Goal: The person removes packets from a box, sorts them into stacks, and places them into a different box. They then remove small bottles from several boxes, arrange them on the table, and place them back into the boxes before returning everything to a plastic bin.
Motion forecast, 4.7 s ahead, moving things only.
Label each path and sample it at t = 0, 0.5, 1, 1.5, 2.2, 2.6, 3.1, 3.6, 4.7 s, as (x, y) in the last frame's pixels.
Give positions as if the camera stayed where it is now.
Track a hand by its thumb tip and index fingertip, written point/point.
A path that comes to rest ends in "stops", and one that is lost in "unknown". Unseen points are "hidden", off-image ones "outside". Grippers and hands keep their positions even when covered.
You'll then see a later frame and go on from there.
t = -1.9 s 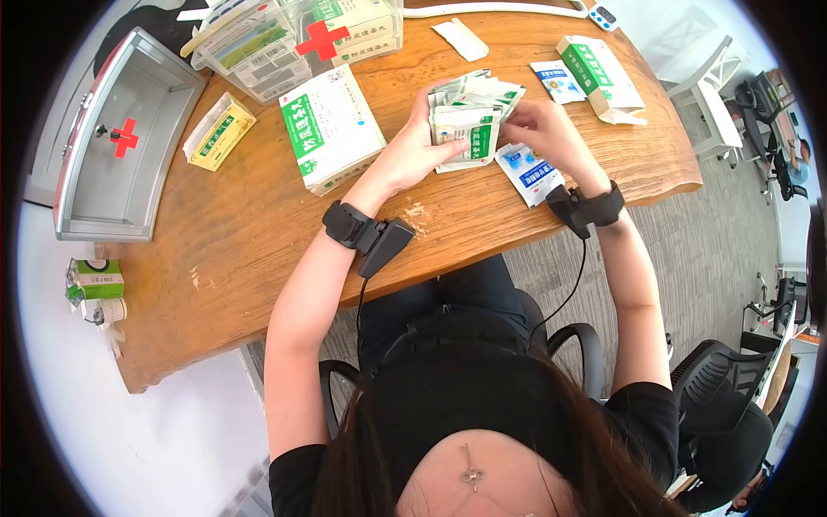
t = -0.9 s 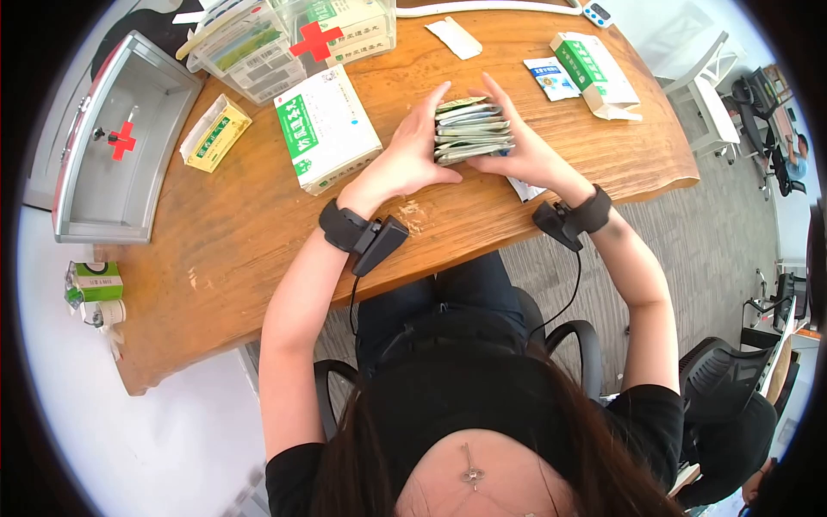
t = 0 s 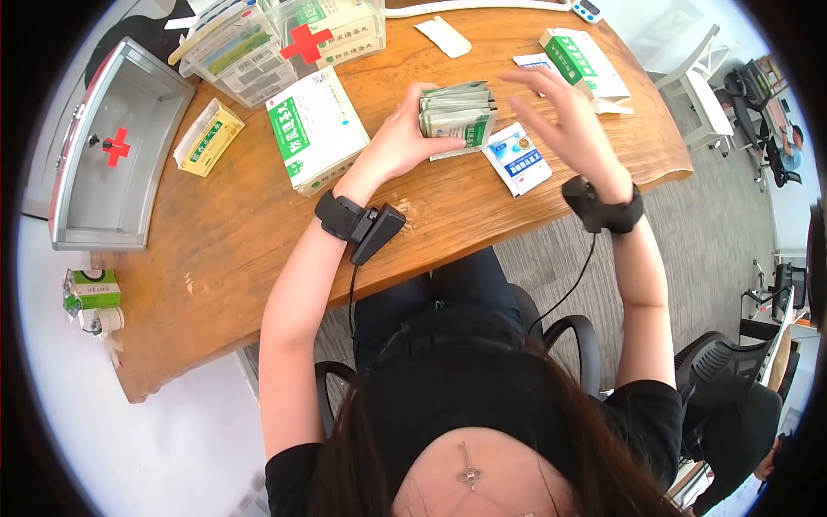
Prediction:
stack of green and white sachets: (457, 116) (458, 118) (459, 119) (461, 125) (447, 106) (400, 91) (379, 82) (423, 102) (412, 100)
blue and white sachet: (517, 159) (545, 127) (538, 73) (509, 93) stops
green and white medicine box: (584, 67) (584, 67) (584, 67) (584, 67) (620, 74) (544, 94) (477, 149) (500, 150) (494, 124)
right hand: (509, 117)/(506, 82) (547, 128)/(555, 118) (535, 74)/(546, 47) (595, 64)/(610, 41) (625, 77)/(613, 63) (582, 80)/(565, 68) (538, 132)/(525, 115) (540, 128)/(541, 116) (577, 111)/(555, 95)

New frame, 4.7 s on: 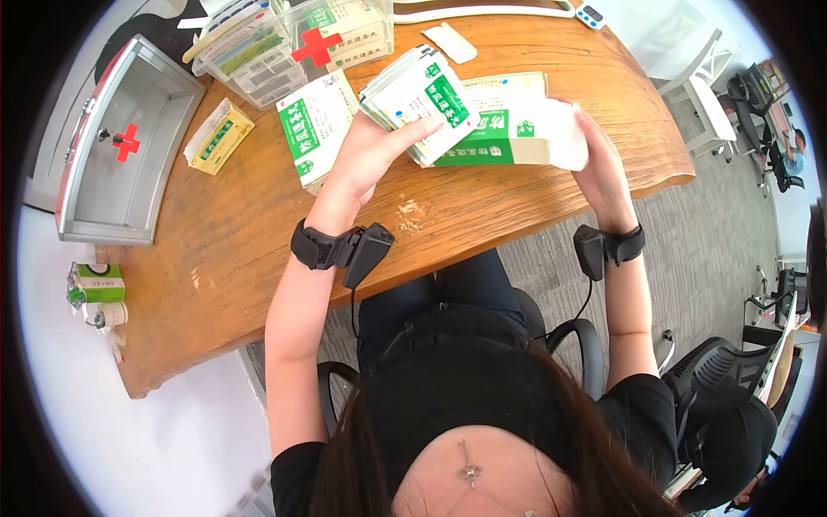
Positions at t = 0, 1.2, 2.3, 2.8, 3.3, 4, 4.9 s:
stack of green and white sachets: (420, 103) (447, 116) (440, 111) (440, 115) (430, 110) (361, 55) (455, 74)
green and white medicine box: (498, 123) (506, 137) (501, 128) (507, 154) (506, 153) (508, 115) (465, 158)
left hand: (441, 123)/(427, 92) (467, 140)/(452, 101) (460, 133)/(446, 101) (456, 139)/(443, 103) (450, 134)/(438, 100) (393, 80)/(373, 40) (478, 126)/(465, 70)
right hand: (580, 115)/(558, 100) (552, 107)/(543, 95) (549, 133)/(546, 96) (563, 105)/(534, 101) (571, 118)/(529, 103) (522, 148)/(518, 109) (519, 162)/(536, 75)

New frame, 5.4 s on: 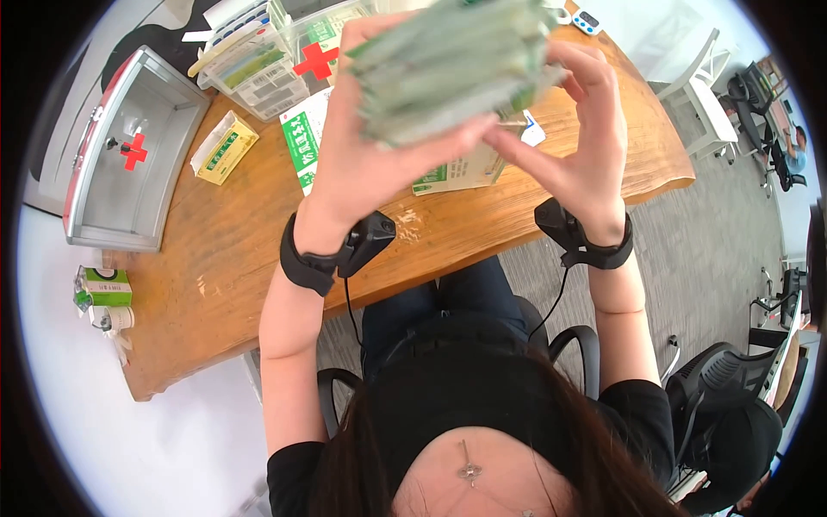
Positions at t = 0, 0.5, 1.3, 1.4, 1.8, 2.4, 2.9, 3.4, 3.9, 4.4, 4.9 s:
stack of green and white sachets: (452, 67) (468, 67) (457, 101) (453, 98) (381, 65) (372, 90) (403, 83) (368, 84) (373, 90) (363, 80) (382, 89)
smaller stack of green and white sachets: hidden hidden hidden hidden hidden hidden hidden (446, 74) (448, 86) (536, 62) (514, 117)
green and white medicine box: (465, 163) (465, 163) (465, 163) (465, 163) (435, 170) (404, 139) stops
left hand: (471, 128)/(437, 56) (497, 128)/(437, 53) (477, 129)/(433, 86) (475, 125)/(433, 85) (410, 88)/(392, 57) (391, 102)/(365, 72) (429, 106)/(385, 66) (393, 87)/(396, 75) (394, 95)/(389, 76) (358, 81)/(375, 75) (374, 88)/(389, 80)
right hand: (494, 125)/(537, 43) (471, 135)/(504, 65) (491, 211)/(500, 125) (501, 251)/(490, 171) (506, 166)/(468, 132) (439, 108)/(434, 85) (419, 91)/(419, 76) (449, 65)/(435, 63) (445, 75)/(434, 76) (531, 57)/(523, 53) (503, 108)/(527, 75)

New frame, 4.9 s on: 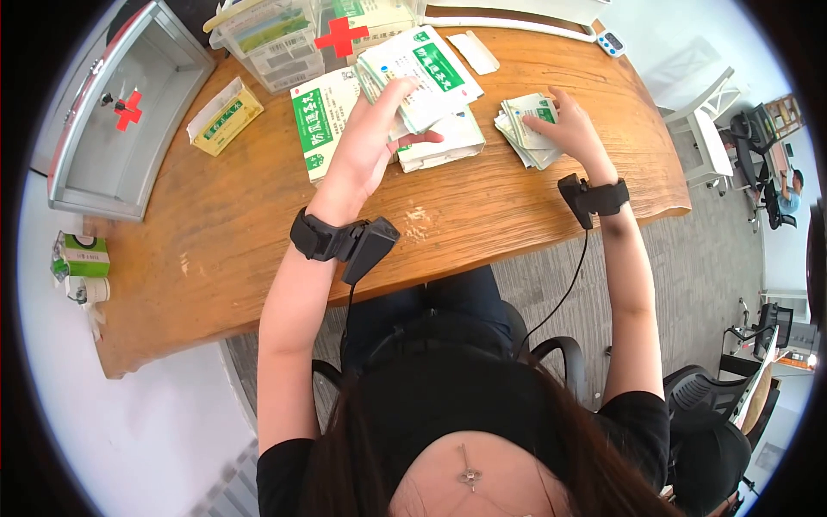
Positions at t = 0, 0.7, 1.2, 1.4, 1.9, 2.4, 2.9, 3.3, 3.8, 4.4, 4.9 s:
stack of green and white sachets: (419, 78) (438, 92) (458, 102) (463, 114) (525, 124) (495, 144) (495, 146) (483, 153) (487, 151) (484, 149) (481, 145)
smaller stack of green and white sachets: (531, 127) (549, 121) stops
green and white medicine box: (439, 136) (439, 136) (439, 136) (439, 136) (428, 100) (438, 87) (438, 88) (442, 89) (443, 97) (442, 94) (449, 100)
left hand: (414, 76)/(425, 70) (445, 121)/(409, 53) (448, 131)/(429, 65) (454, 152)/(438, 76) (425, 138)/(429, 97) (446, 121)/(434, 85) (449, 129)/(439, 90) (447, 144)/(455, 99) (440, 147)/(459, 136) (445, 149)/(470, 108) (440, 107)/(412, 48)
right hand: (525, 117)/(551, 87) (439, 126)/(453, 46) (460, 126)/(445, 36) (464, 134)/(446, 74) (523, 133)/(523, 110) (499, 139)/(493, 128) (492, 136)/(498, 127) (476, 141)/(475, 134) (482, 135)/(479, 137) (502, 133)/(494, 130) (499, 132)/(494, 124)

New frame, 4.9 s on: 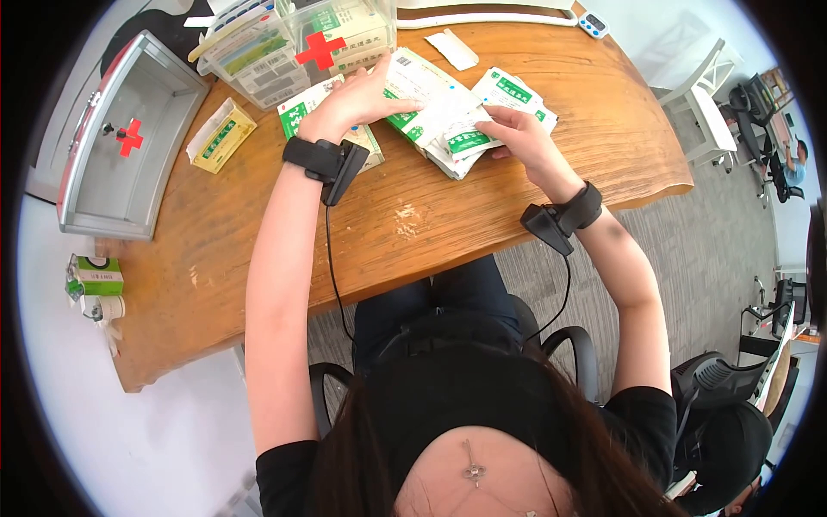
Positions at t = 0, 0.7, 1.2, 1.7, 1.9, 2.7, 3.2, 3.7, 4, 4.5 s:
stack of green and white sachets: (464, 138) (476, 140) (481, 142) hidden hidden hidden hidden hidden hidden hidden
smaller stack of green and white sachets: (514, 98) (514, 98) (514, 98) (514, 98) (514, 98) (545, 133) (561, 101) (546, 108) (581, 102) (530, 109)
blue and white sachet: hidden hidden hidden hidden hidden (502, 124) (502, 124) (508, 123) (511, 120) (492, 106)
green and white medicine box: (426, 98) (436, 106) (441, 106) (443, 110) (444, 108) (423, 91) stops
left hand: (420, 106)/(389, 53) (436, 118)/(395, 74) (436, 117)/(398, 72) (438, 122)/(404, 73) (439, 121)/(403, 75) (453, 131)/(453, 87) (526, 141)/(522, 131) (513, 119)/(515, 119) (506, 119)/(511, 119) (521, 113)/(514, 96)
right hand: (478, 123)/(475, 117) (505, 135)/(520, 107) (490, 142)/(480, 154) (482, 127)/(465, 126) (500, 127)/(468, 109) (551, 139)/(573, 134) (562, 98)/(561, 99) (538, 106)/(536, 104) (582, 101)/(573, 92) (532, 112)/(534, 86)

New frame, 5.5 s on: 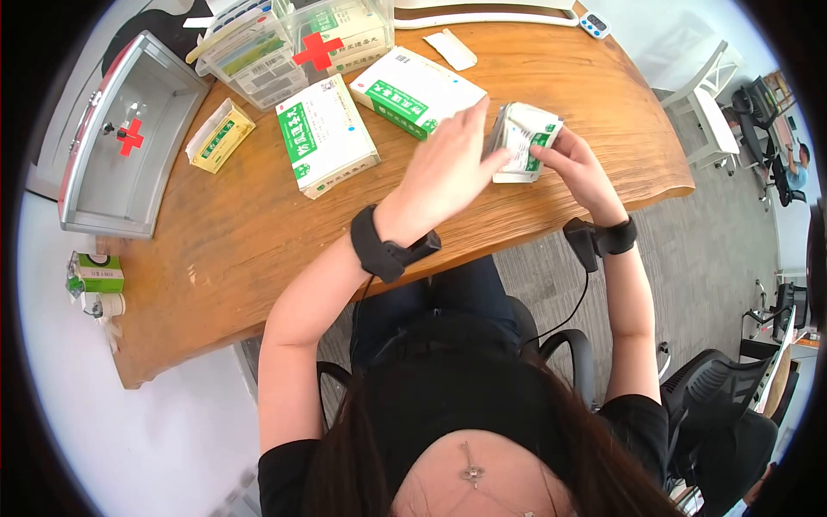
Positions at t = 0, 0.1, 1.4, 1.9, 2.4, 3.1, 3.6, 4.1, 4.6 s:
smaller stack of green and white sachets: (525, 141) (526, 138) (489, 121) (479, 119) hidden hidden hidden hidden hidden
green and white medicine box: (417, 93) (417, 93) (423, 97) (418, 94) (416, 96) (416, 100) (416, 106) (409, 111) (401, 112)
small white cardboard piece: (451, 49) (451, 49) (451, 49) (451, 49) (451, 49) (451, 49) (451, 42) (535, 44) (549, 40)
left hand: (512, 151)/(488, 112) (498, 138)/(484, 104) (452, 139)/(463, 94) (453, 144)/(458, 96) (447, 144)/(459, 100) (435, 158)/(457, 114) (424, 170)/(449, 126) (422, 174)/(446, 129) (423, 177)/(442, 130)
right hand: (532, 145)/(524, 124) (535, 139)/(524, 123) (489, 110)/(497, 104) (479, 123)/(473, 124) (492, 122)/(485, 119) (508, 110)/(505, 118) (454, 65)/(450, 62) (529, 67)/(536, 65) (525, 62)/(549, 60)

